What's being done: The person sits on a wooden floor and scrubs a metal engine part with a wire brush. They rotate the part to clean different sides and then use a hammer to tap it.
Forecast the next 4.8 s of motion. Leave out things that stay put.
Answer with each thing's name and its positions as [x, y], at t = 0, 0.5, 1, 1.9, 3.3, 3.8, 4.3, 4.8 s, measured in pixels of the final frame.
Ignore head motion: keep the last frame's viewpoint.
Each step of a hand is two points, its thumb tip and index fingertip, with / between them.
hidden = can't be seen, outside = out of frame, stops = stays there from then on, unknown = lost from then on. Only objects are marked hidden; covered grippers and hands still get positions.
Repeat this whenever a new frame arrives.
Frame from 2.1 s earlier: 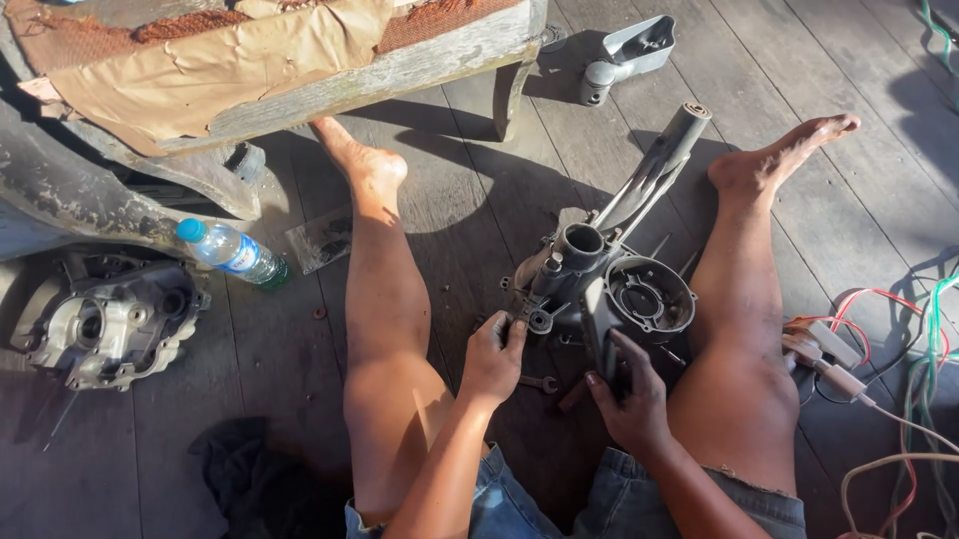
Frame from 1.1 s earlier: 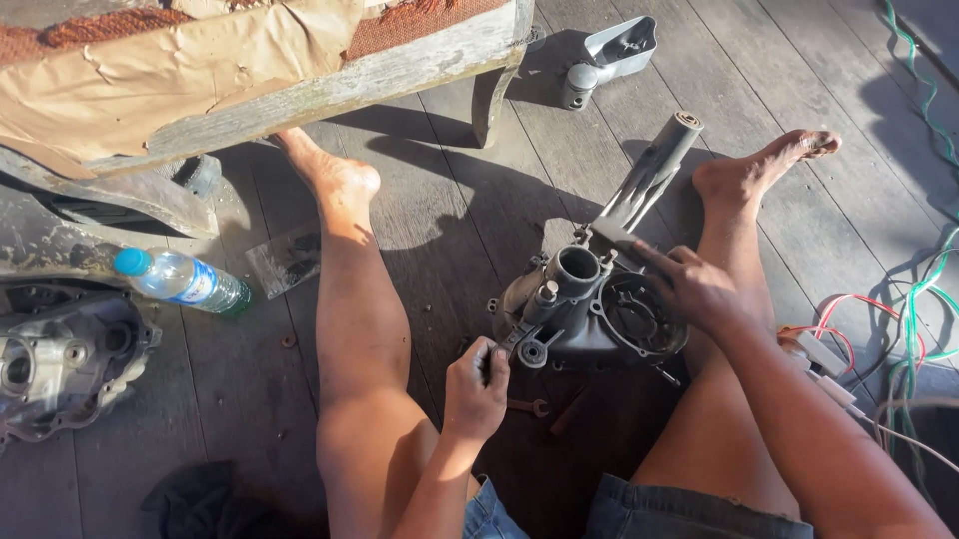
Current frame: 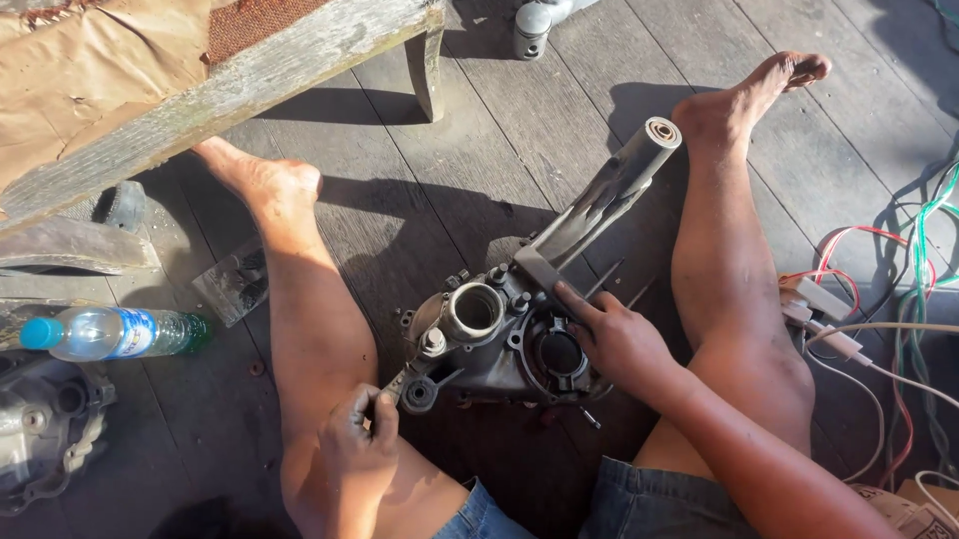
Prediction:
metal engine crankcase with long arm: [509, 329] [506, 335] [502, 338] [500, 339] stops
flat dark metal bar: [554, 286] [558, 288] [552, 288] [590, 251] [533, 329] [547, 310] [595, 252] [535, 314]
left hand: [386, 399]/[386, 411] [385, 408]/[380, 382] [418, 397]/[401, 379] [408, 392]/[405, 364] [434, 398]/[399, 363] stops
right hand: [588, 321]/[573, 275] [599, 322]/[587, 277] [597, 311]/[578, 269] [595, 309]/[582, 264] [574, 367]/[554, 311] [585, 350]/[560, 299] [610, 313]/[598, 269] [564, 367]/[539, 314]

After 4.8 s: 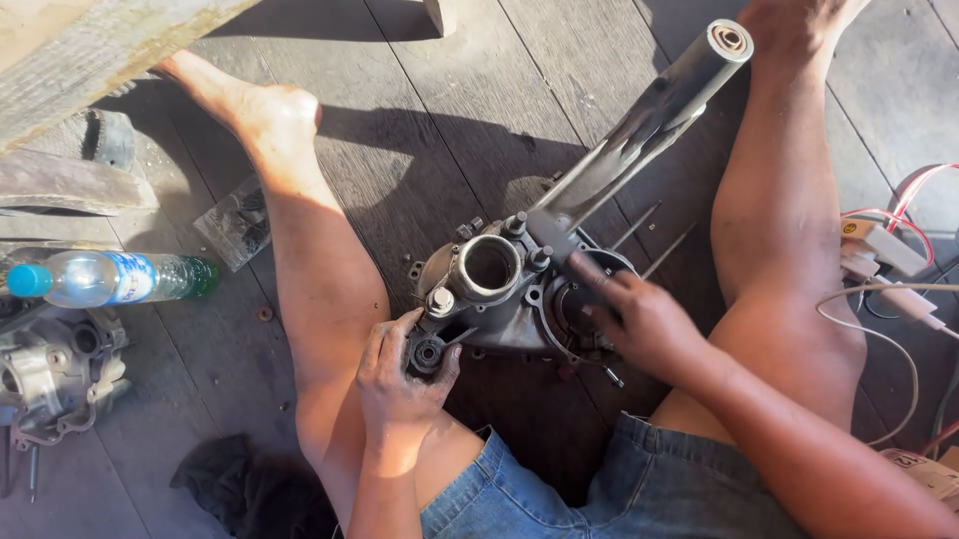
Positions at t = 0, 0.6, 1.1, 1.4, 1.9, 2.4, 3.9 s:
metal engine crankcase with long arm: [524, 292] [521, 292] [525, 289] [530, 285] [531, 282] [536, 286] [542, 278]
flat dark metal bar: [569, 258] [612, 196] [568, 239] [580, 227] [582, 212] [629, 182] [658, 171]
right hand: [598, 316]/[574, 257] [627, 265]/[611, 208] [605, 283]/[585, 227] [615, 268]/[597, 212] [612, 264]/[593, 207] [634, 247]/[625, 190] [649, 247]/[645, 191]

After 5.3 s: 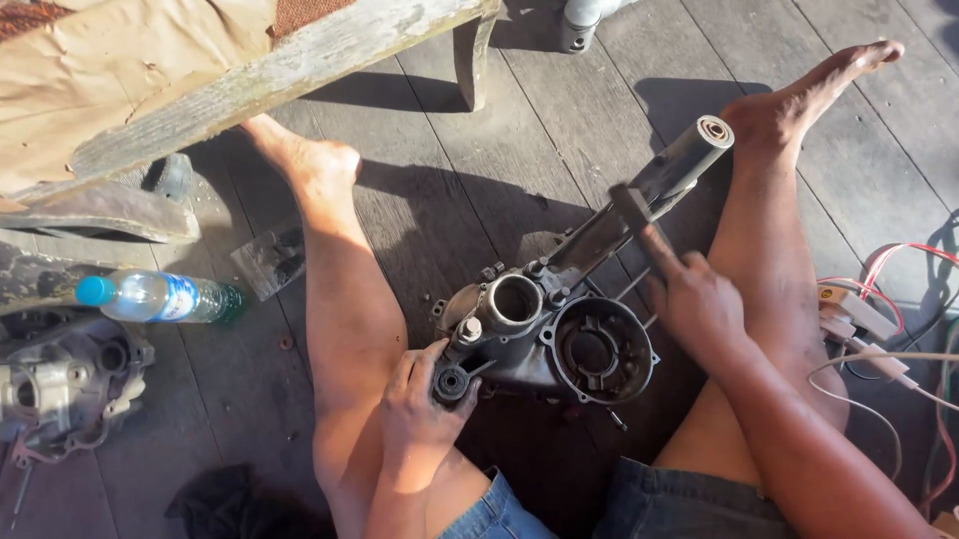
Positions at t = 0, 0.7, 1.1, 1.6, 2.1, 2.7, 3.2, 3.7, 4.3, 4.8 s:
metal engine crankcase with long arm: [544, 328] [545, 336] [546, 336] [542, 332] [533, 308] [513, 291] [557, 286] [557, 286] [518, 331] [518, 307]
flat dark metal bar: [643, 226] [627, 240] [634, 240] [630, 260] [615, 240] hidden hidden [729, 302] [598, 260] [564, 276]
left hand: [473, 383]/[446, 342] [471, 392]/[447, 348] [472, 391]/[449, 349] [470, 379]/[430, 337] [478, 392]/[444, 336] [428, 379]/[416, 317] [486, 296]/[456, 208] [492, 311]/[442, 229] [447, 385]/[414, 343] [452, 346]/[421, 309]
right hand: [653, 285]/[647, 230] [652, 278]/[643, 230] [653, 294]/[640, 240] [645, 309]/[636, 255] [625, 299]/[623, 245] unknown

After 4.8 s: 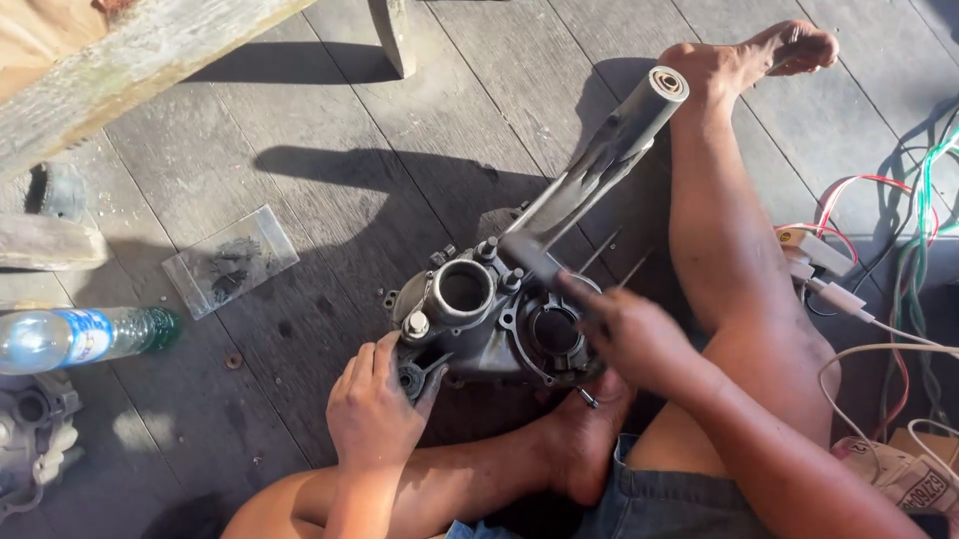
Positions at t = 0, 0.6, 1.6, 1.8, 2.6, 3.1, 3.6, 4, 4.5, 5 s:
metal engine crankcase with long arm: [502, 314] [478, 324] [494, 320] [498, 321] stops
flat dark metal bar: [547, 274] [535, 289] [584, 297] [570, 321] [600, 230] [574, 220] [593, 197] [624, 176] [597, 196] [597, 210]
left hand: [436, 372]/[395, 337] [416, 373]/[377, 339] [438, 378]/[395, 344] [439, 379]/[398, 345] [435, 382]/[394, 348] [434, 382]/[396, 347] [431, 383]/[395, 351] [432, 380]/[395, 350] [440, 382]/[401, 350] [443, 384]/[403, 352]
right hand: [591, 332]/[570, 273] [575, 340]/[553, 283] [602, 361]/[588, 313] [595, 371]/[580, 320] [634, 288]/[617, 237] [606, 267]/[590, 217] [633, 248]/[622, 199] [650, 229]/[609, 168] [621, 247]/[609, 202] [610, 270]/[604, 227]

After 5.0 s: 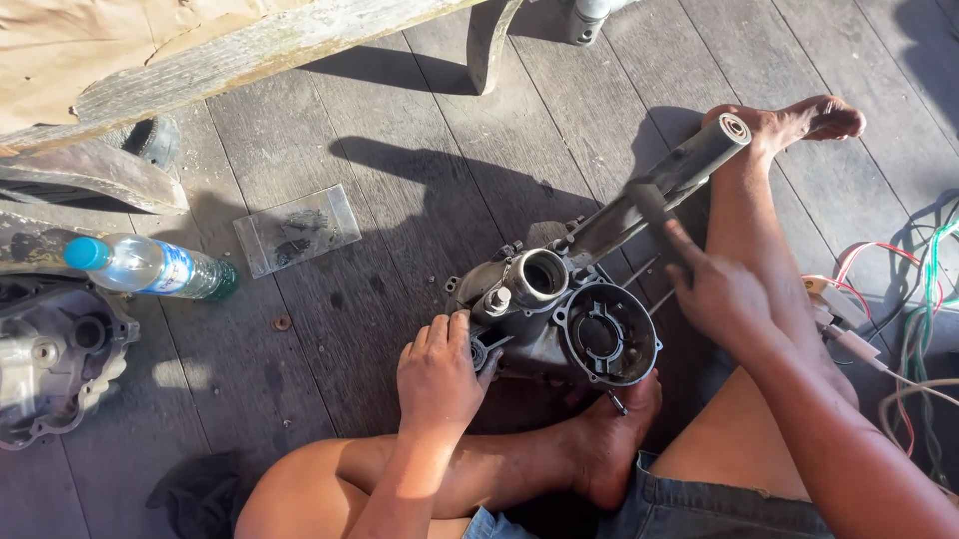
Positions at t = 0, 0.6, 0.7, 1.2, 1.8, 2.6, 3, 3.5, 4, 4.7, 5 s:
flat dark metal bar: [661, 225] [643, 240] [645, 231] [602, 260] [635, 244] [609, 275] [662, 220] [615, 262] [637, 253] stops
right hand: [665, 282]/[664, 242] [666, 281]/[658, 234] [654, 286]/[645, 237] [637, 303]/[625, 254] [645, 295]/[639, 247] [639, 314]/[628, 266] [652, 286]/[655, 236] [646, 304]/[637, 256] [652, 305]/[644, 256] [645, 294]/[649, 246] [648, 300]/[653, 246]

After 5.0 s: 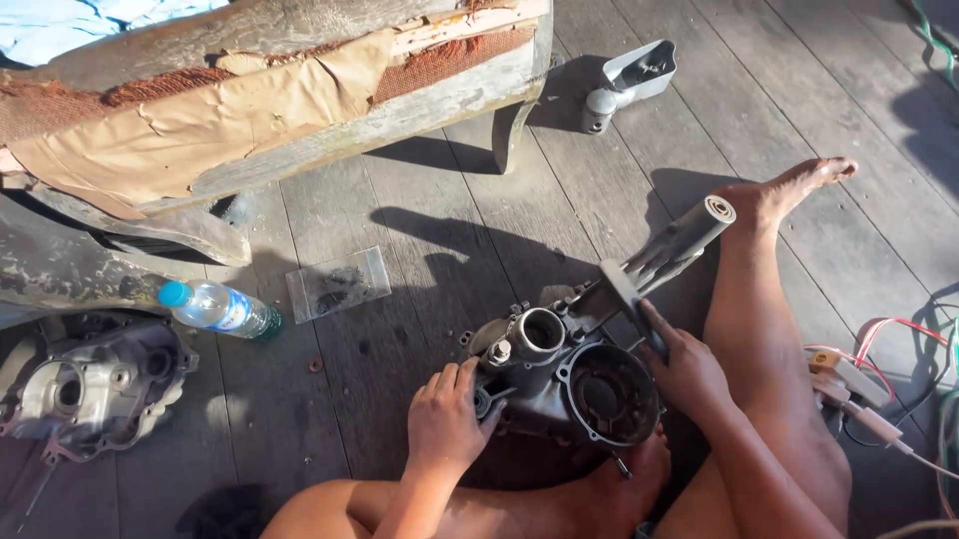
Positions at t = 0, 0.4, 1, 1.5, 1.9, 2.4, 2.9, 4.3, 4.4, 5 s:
metal engine crankcase with long arm: [559, 367] [559, 363] [559, 343] [558, 345] [565, 345] [558, 342] [553, 343] [554, 339] [553, 335] [559, 345]
flat dark metal bar: [632, 307] [651, 294] [634, 294] [636, 298] [637, 296] [634, 293] [631, 291] [619, 304] [644, 281] [628, 298]
left hand: [495, 402]/[471, 359] [473, 406]/[454, 374] [463, 390]/[455, 357] [478, 391]/[458, 360] [466, 367]/[460, 347] [456, 336]/[470, 351] [458, 336]/[468, 344] [456, 325]/[467, 320] [458, 325]/[470, 321] [458, 322]/[451, 303]

